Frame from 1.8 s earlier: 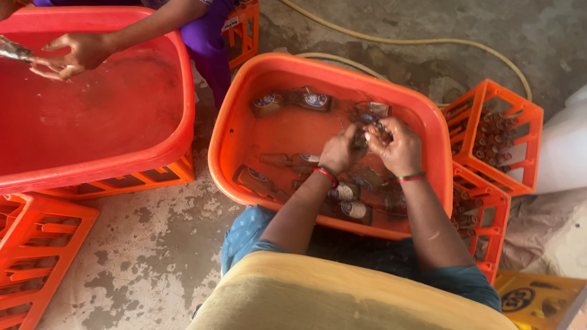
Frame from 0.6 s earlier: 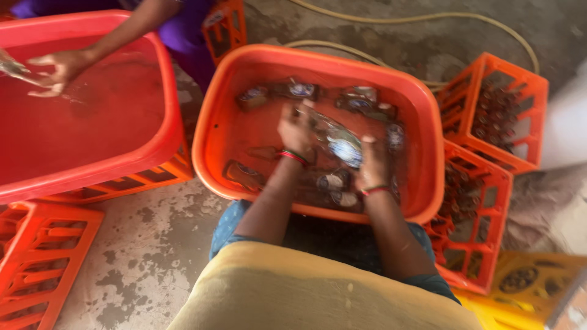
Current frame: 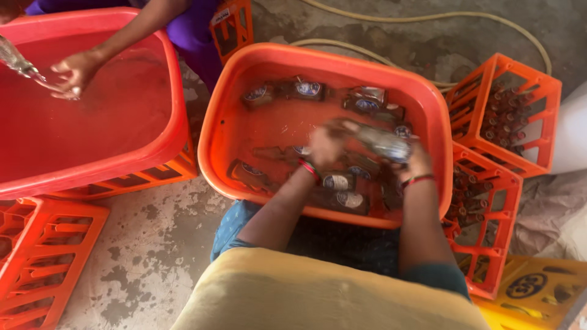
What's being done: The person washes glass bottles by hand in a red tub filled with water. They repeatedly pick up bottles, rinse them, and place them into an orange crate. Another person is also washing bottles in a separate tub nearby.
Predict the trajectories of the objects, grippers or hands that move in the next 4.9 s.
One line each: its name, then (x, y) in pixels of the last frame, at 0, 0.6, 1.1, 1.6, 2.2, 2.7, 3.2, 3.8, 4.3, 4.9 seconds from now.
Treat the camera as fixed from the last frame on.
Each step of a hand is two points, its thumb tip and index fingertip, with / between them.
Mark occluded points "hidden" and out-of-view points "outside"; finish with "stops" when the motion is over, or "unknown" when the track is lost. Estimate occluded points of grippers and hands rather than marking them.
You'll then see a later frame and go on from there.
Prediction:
clear glass bottle with blue and white label: (379, 141) (386, 141) (384, 144) (390, 139) (389, 151) (404, 163) (369, 135) (367, 136) (365, 130) (371, 130)
left hand: (340, 126)/(343, 123) (342, 128)/(346, 122) (342, 132)/(345, 127) (353, 122)/(354, 115) (402, 159)/(386, 119) (421, 188)/(423, 146) (338, 105)/(344, 91) (329, 115)/(331, 99) (318, 114)/(324, 100) (328, 120)/(329, 119)
right hand: (407, 138)/(390, 139) (420, 134)/(397, 139) (414, 139)/(396, 140) (417, 139)/(396, 140) (401, 133)/(385, 132) (409, 131)/(390, 130) (398, 135)/(370, 142) (406, 129)/(376, 135) (400, 136)/(399, 130) (389, 143)/(418, 121)

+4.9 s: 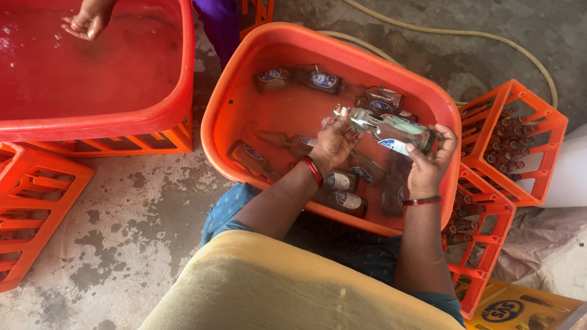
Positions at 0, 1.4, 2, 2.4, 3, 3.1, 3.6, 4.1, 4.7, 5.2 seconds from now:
clear glass bottle with blue and white label: (389, 129) (395, 133) (397, 133) (398, 133) (397, 133) (397, 133) (397, 133) (398, 134) (364, 144) (366, 146)
left hand: (346, 113)/(346, 113) (350, 123)/(354, 126) (363, 132)/(356, 129) (364, 134)/(356, 127) (364, 134)/(357, 128) (362, 131)/(359, 128) (359, 127)/(358, 131) (352, 124)/(359, 129) (334, 128)/(336, 128) (343, 125)/(347, 126)
right hand: (407, 145)/(439, 127) (422, 141)/(449, 132) (426, 141)/(451, 132) (428, 138)/(451, 131) (428, 138)/(450, 132) (428, 138)/(450, 131) (429, 137)/(449, 131) (429, 136)/(448, 131) (384, 145)/(392, 136) (384, 148)/(391, 137)

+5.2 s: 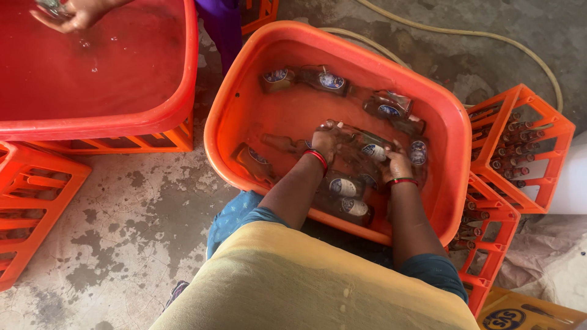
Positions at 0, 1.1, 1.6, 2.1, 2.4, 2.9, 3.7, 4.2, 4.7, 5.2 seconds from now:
clear glass bottle with blue and white label: (367, 146) (403, 132) (427, 134) (435, 133) (440, 133) (443, 134) (452, 135) (467, 160) (466, 259) (431, 258)
left hand: (344, 124)/(348, 125) (356, 125)/(356, 130) (372, 129)/(376, 133) (376, 134)/(375, 131) (379, 137)/(378, 130) (381, 137)/(380, 124) (399, 140)/(401, 110) (474, 176)/(483, 140) (450, 200)/(450, 181) (304, 135)/(302, 126)
right hand: (384, 148)/(392, 137) (441, 139)/(461, 122) (465, 137)/(499, 117) (463, 143)/(507, 118) (475, 150)/(512, 118) (483, 158)/(523, 123) (486, 171)/(525, 140) (483, 187)/(521, 160) (476, 253)/(478, 260) (437, 246)/(447, 250)

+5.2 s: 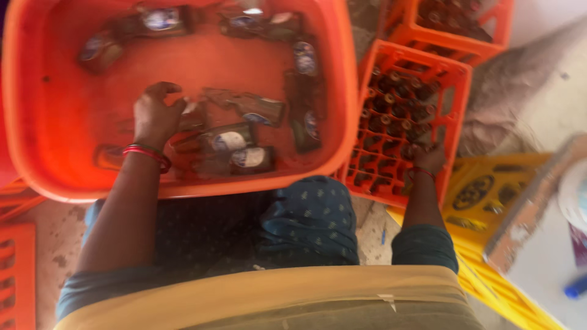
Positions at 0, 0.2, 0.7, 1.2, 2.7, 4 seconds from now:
clear glass bottle with blue label: (182, 119) (182, 119) (181, 122) (181, 114) (270, 91) (237, 90)
left hand: (186, 99)/(178, 89) (184, 107)/(176, 97) (183, 122)/(171, 103) (196, 90)/(186, 65) (233, 90)/(235, 82) (176, 68)/(187, 61)
right hand: (417, 143)/(430, 142) (412, 116)/(425, 112) (274, 73)/(277, 61) (254, 87)/(257, 83) (296, 69)/(290, 71) (307, 64)/(289, 65)

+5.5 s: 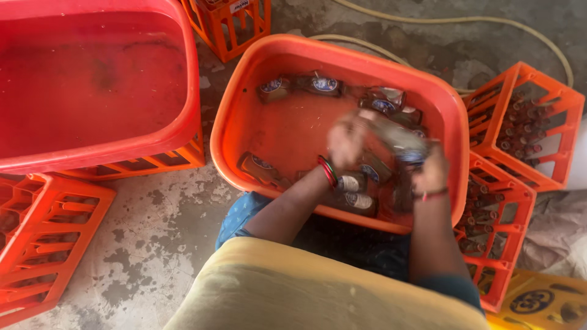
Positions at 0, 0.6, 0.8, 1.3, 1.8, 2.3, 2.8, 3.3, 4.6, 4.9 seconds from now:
clear glass bottle with blue label: (396, 137) (392, 136) (390, 134) (398, 130) (401, 132) (402, 126) (406, 126) (406, 127) (413, 128) (412, 129)
left hand: (361, 113)/(365, 119) (361, 110)/(360, 106) (363, 113)/(358, 109) (349, 112)/(342, 107) (348, 120)/(348, 120) (345, 118)/(348, 118) (347, 120)/(349, 121) (347, 118)/(349, 120) (355, 120)/(352, 128) (357, 121)/(353, 130)
right hand: (434, 141)/(421, 141) (432, 138)/(421, 139) (429, 135)/(418, 136) (445, 129)/(445, 131) (446, 139)/(463, 133) (436, 139)/(463, 128) (438, 137)/(466, 126) (438, 138)/(466, 127) (443, 137)/(472, 129) (440, 138)/(472, 128)

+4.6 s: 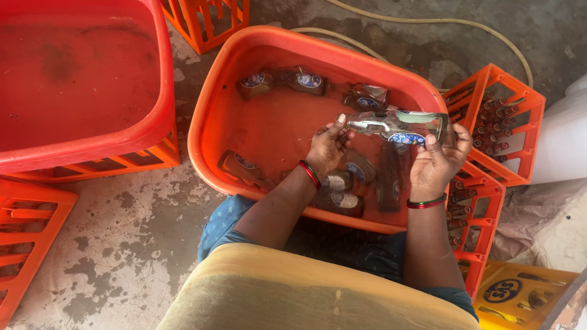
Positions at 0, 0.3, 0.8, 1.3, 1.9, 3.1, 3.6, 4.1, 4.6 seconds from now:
clear glass bottle with blue label: (400, 126) (399, 127) (364, 127) (341, 136) (337, 129) (399, 110) (400, 110) (406, 109) (409, 110)
left hand: (342, 117)/(339, 125) (344, 118)/(339, 127) (320, 115)/(322, 121) (307, 123)/(307, 127) (326, 108)/(320, 110) (340, 106)/(346, 113) (337, 109)/(347, 115) (343, 112)/(347, 122) (348, 112)/(350, 111)
right hand: (430, 135)/(457, 127) (427, 136)/(458, 126) (388, 134)/(406, 121) (362, 142)/(366, 129) (367, 139)/(363, 129) (436, 111)/(465, 101) (425, 113)/(465, 103) (426, 107)/(465, 103) (455, 116)/(480, 109)

